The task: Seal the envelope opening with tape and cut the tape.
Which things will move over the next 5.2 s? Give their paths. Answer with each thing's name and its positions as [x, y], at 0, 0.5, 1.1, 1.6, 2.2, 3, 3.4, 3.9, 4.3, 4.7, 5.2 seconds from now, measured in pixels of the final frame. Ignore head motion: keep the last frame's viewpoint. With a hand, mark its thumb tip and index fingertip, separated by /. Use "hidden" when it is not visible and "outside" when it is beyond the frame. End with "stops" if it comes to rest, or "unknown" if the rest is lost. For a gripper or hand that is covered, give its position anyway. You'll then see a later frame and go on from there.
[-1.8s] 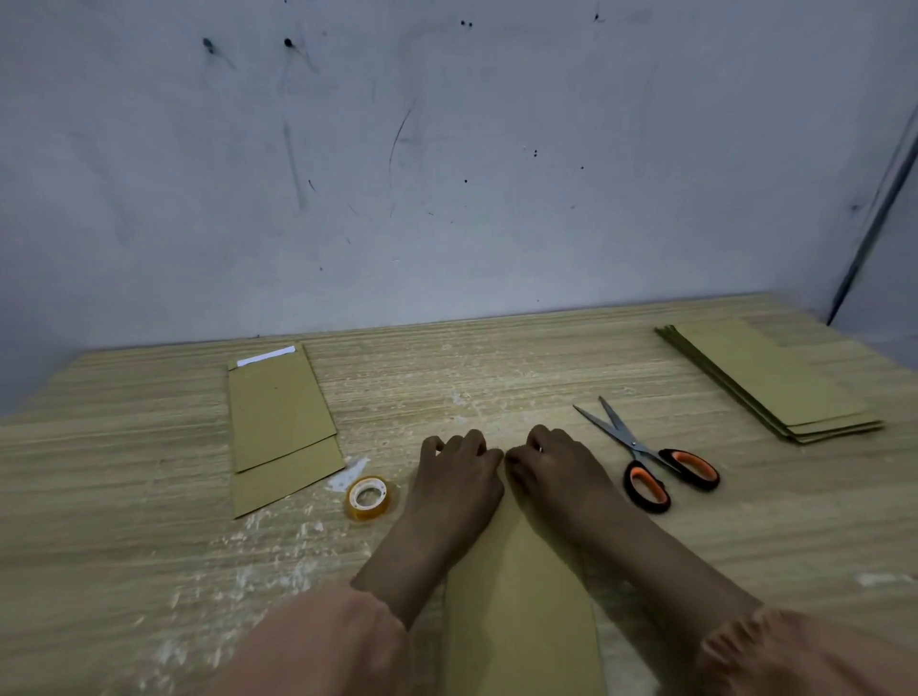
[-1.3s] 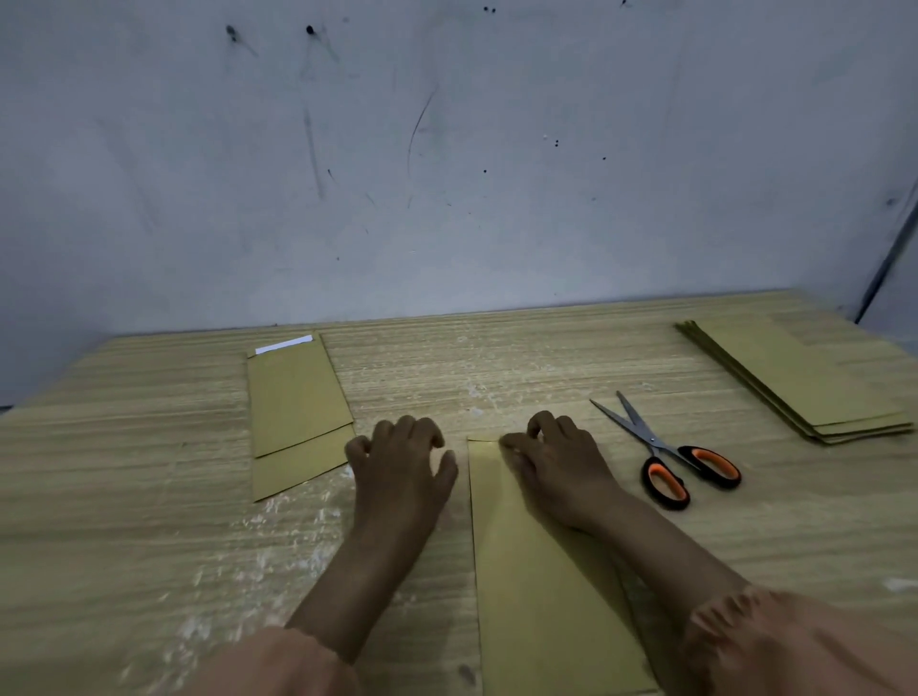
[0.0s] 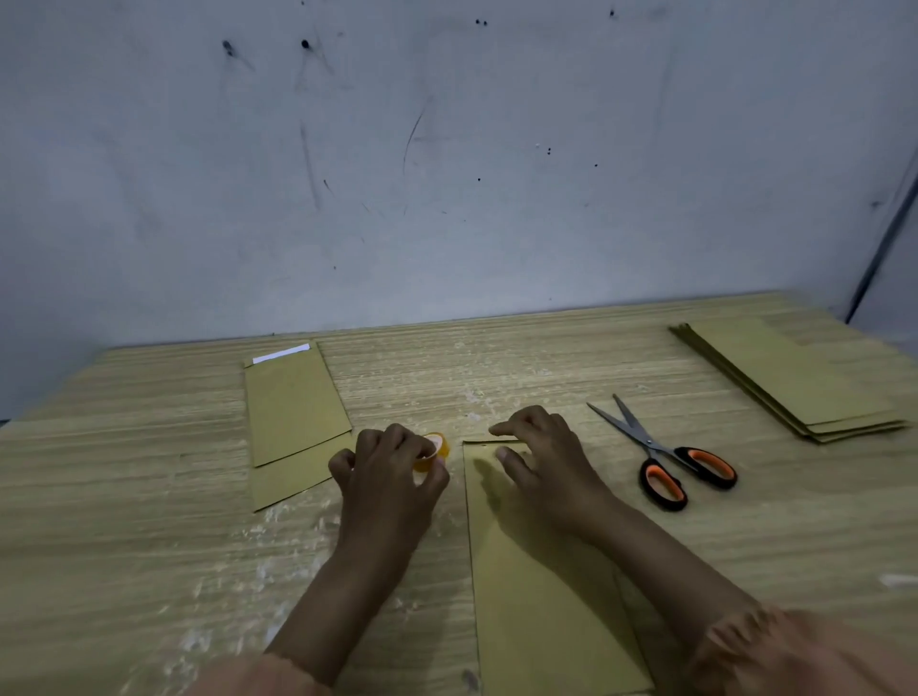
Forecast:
roll of yellowish clear tape: [429, 451] [470, 447] [469, 440] [455, 424] [449, 422] [454, 424] [455, 423] [458, 429] stops
left hand: [439, 462]/[437, 470] [484, 453]/[475, 456] [505, 420]/[480, 447] [491, 406]/[466, 434] [471, 407]/[457, 439] [474, 407]/[459, 418] [471, 410]/[476, 425] [477, 418]/[471, 430] [489, 418]/[468, 436] stops
right hand: [492, 438]/[484, 418] [497, 435]/[498, 440] [554, 411]/[562, 427] [566, 406]/[560, 419] [560, 413]/[555, 427] [560, 419]/[572, 441] [559, 419]/[573, 437] [560, 427]/[573, 437] [536, 427]/[579, 438] [537, 431]/[572, 442] [536, 432]/[560, 444]

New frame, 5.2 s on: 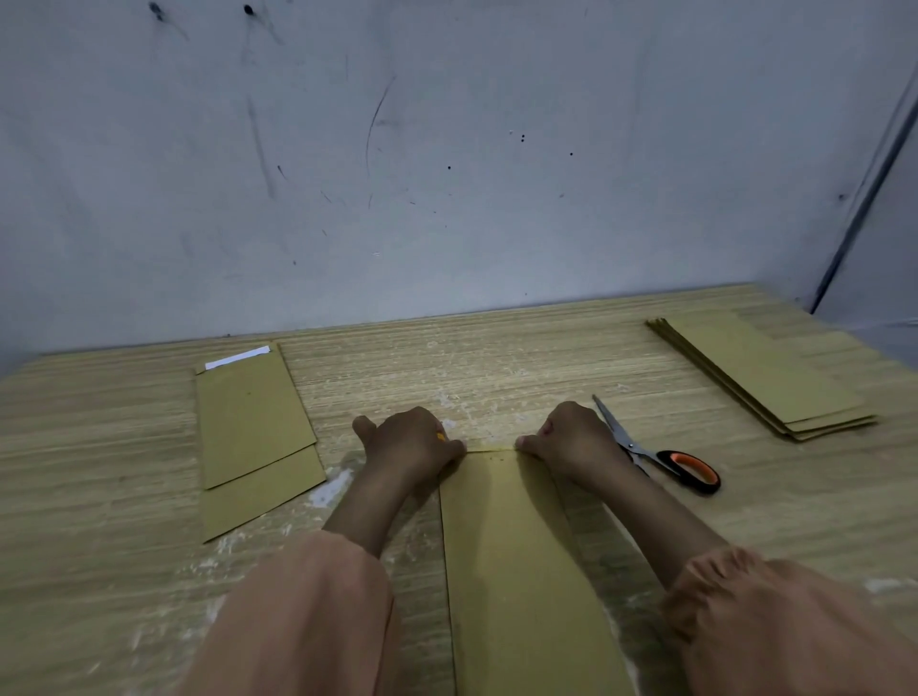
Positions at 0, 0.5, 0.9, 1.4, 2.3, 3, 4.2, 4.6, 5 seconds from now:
roll of yellowish clear tape: [439, 436] [447, 436] [453, 436] [445, 438] hidden hidden [427, 442] [427, 447] [428, 452]
left hand: [462, 430]/[437, 448] [461, 434]/[442, 447] [468, 422]/[454, 424] [459, 439]/[438, 452] [457, 448]/[434, 451] [457, 444]/[436, 452] [437, 435]/[430, 436] stops
right hand: [514, 438]/[540, 450] [518, 437]/[540, 452] [518, 436]/[539, 455] [521, 445]/[549, 447] [536, 434]/[556, 431] [529, 403]/[539, 418] [463, 446]/[474, 443] stops

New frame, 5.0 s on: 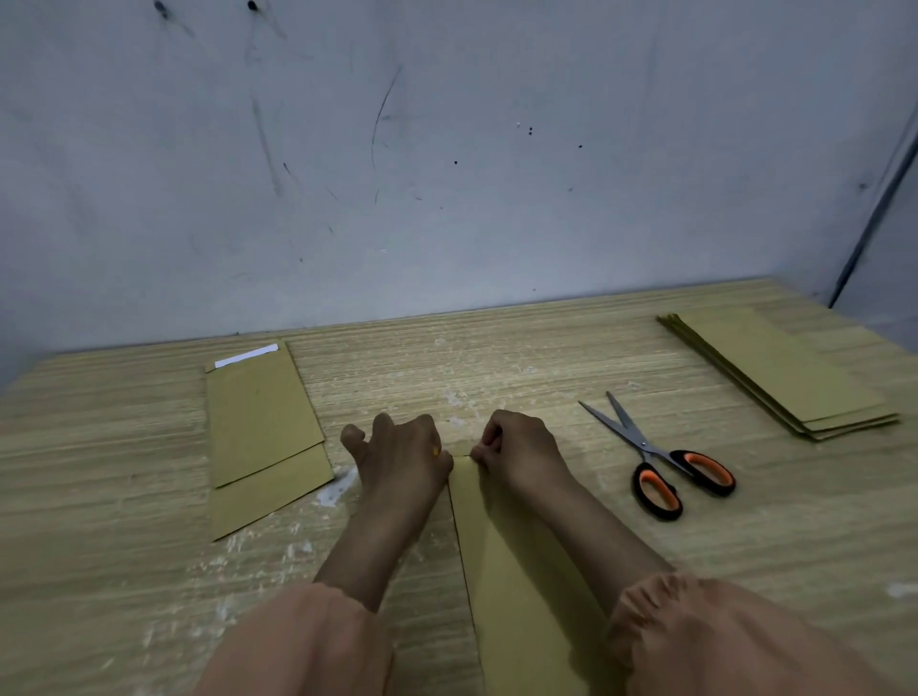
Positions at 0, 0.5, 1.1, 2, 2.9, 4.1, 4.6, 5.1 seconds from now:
brown paper envelope: [539, 565] [536, 567] [520, 566] [529, 555] [531, 549] [549, 554] [555, 579] [555, 579]
black and orange scissors: [651, 451] [651, 451] [651, 451] [651, 451] [651, 451] [651, 451] [651, 451] [661, 472]
left hand: [440, 438]/[435, 440] [443, 428]/[440, 431] [434, 436]/[424, 436] [425, 439]/[413, 443] [416, 442]/[394, 459] [422, 437]/[410, 456] stops
right hand: [472, 442]/[482, 438] [477, 442]/[482, 441] [474, 442]/[479, 442] [447, 449]/[467, 437] [432, 453]/[471, 434] [515, 427]/[513, 435] [600, 419]/[595, 427] [651, 463]/[679, 449]

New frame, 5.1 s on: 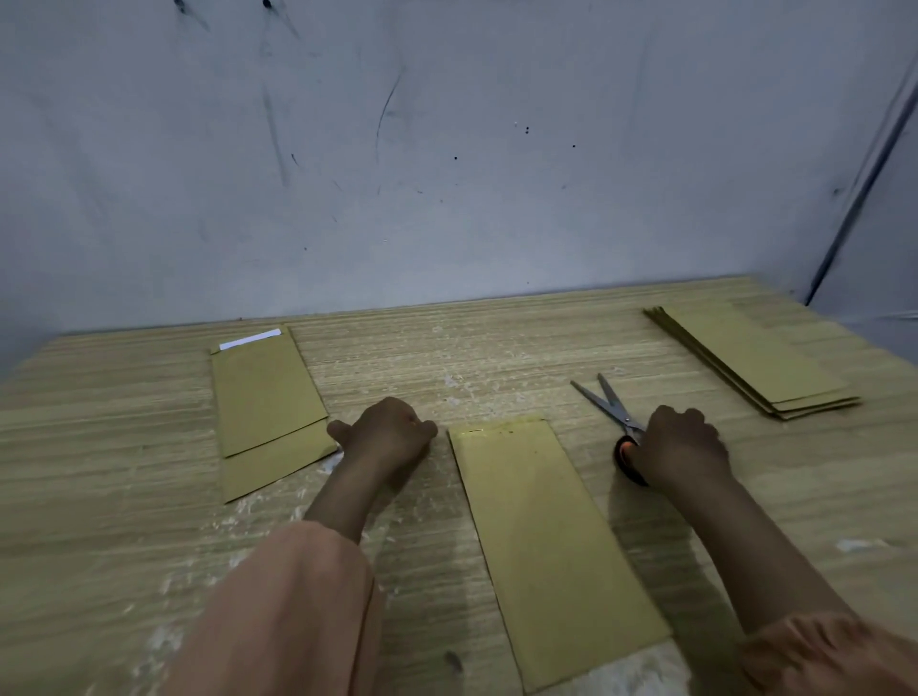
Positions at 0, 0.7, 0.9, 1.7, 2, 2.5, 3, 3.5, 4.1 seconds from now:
roll of yellowish clear tape: hidden hidden hidden hidden hidden [403, 427] hidden hidden [395, 466]
black and orange scissors: [638, 433] [502, 462] [498, 469] [483, 482] [478, 484] [479, 483] [479, 489] stops
left hand: [426, 413]/[415, 434] [428, 414]/[413, 437] [428, 414]/[415, 438] [429, 424]/[409, 442] [430, 420]/[408, 441] [423, 409]/[417, 426] [410, 478]/[422, 484] [409, 445]/[421, 424] [420, 453]/[412, 420]
right hand: [633, 439]/[659, 427] [492, 467]/[497, 480] [493, 475]/[491, 489] [470, 444]/[466, 495] [459, 439]/[465, 488] [458, 441]/[462, 491] [455, 449]/[462, 499] [451, 453]/[465, 498] [458, 439]/[461, 506]

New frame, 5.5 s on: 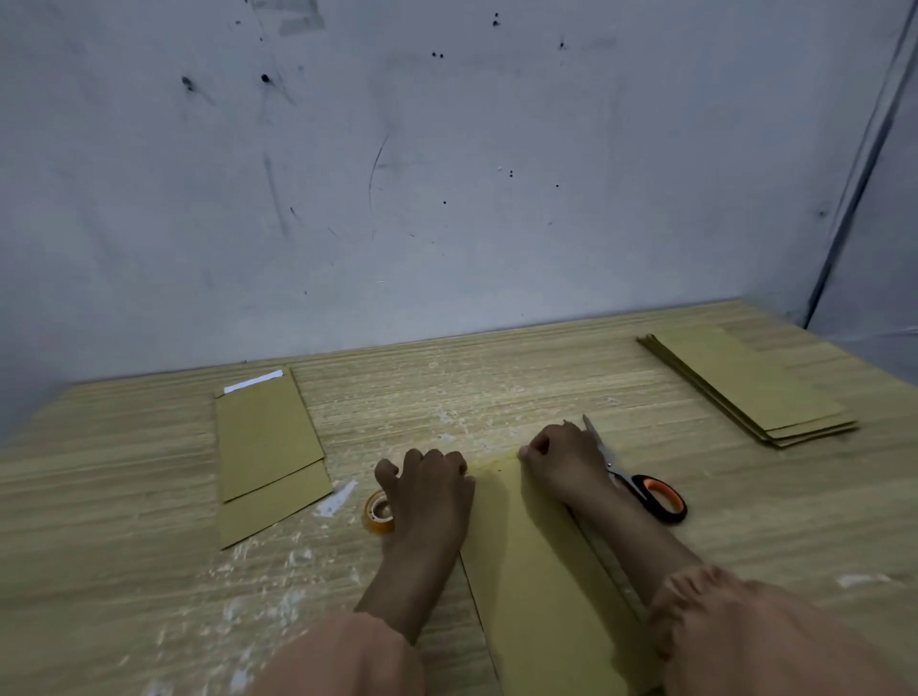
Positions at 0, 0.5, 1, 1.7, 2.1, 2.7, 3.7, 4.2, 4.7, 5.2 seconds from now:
brown paper envelope: [545, 571] [532, 549] [548, 539] [536, 536] [567, 529] [620, 503] [707, 435] [745, 387] [742, 376] [742, 376]
left hand: [463, 461]/[464, 458] [453, 419]/[455, 426] [464, 417]/[478, 432] [490, 411]/[500, 425] [502, 401]/[517, 404] [576, 364]/[592, 378] [656, 373]/[666, 380] [682, 362]/[699, 355] [645, 353]/[638, 353] [376, 414]/[383, 418]
right hand: [522, 438]/[529, 455] [551, 423]/[545, 429] [567, 410]/[561, 417] [566, 413]/[558, 422] [588, 405]/[581, 410] [668, 387]/[669, 379] [737, 352]/[725, 363] [774, 343]/[775, 333] [684, 348]/[685, 342] [459, 422]/[462, 416]

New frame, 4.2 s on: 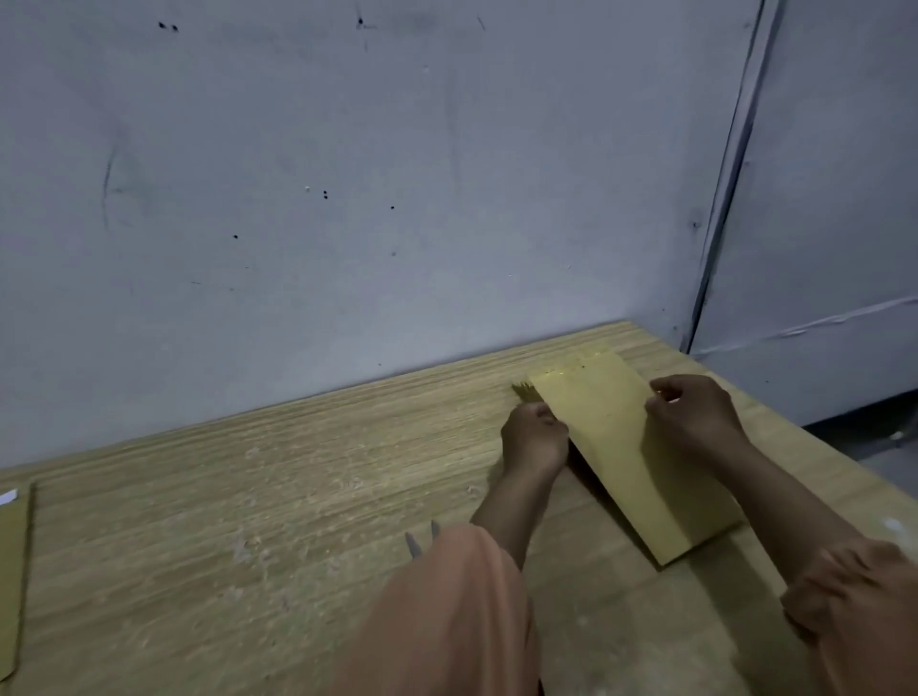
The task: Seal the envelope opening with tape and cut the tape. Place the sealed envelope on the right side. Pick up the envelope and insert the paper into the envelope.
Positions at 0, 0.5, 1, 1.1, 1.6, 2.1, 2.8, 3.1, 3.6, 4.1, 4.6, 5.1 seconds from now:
brown envelope with white paper: [11, 560] [11, 560] [11, 560] [11, 560] outside outside [231, 561] [334, 634] outside outside outside outside
left hand: [553, 426]/[572, 415] [497, 436]/[494, 430] [75, 606]/[90, 609] outside outside outside outside [30, 682]/[71, 629] [115, 654]/[134, 657] outside [133, 649]/[141, 687] [185, 646]/[163, 656]
right hand: [653, 394]/[655, 377] [552, 413]/[556, 400] [227, 588]/[244, 564] [178, 627]/[203, 602] [123, 635]/[148, 633] [124, 629]/[166, 608] [131, 571]/[143, 571] [240, 662]/[221, 678] outside outside outside [300, 604]/[261, 607]

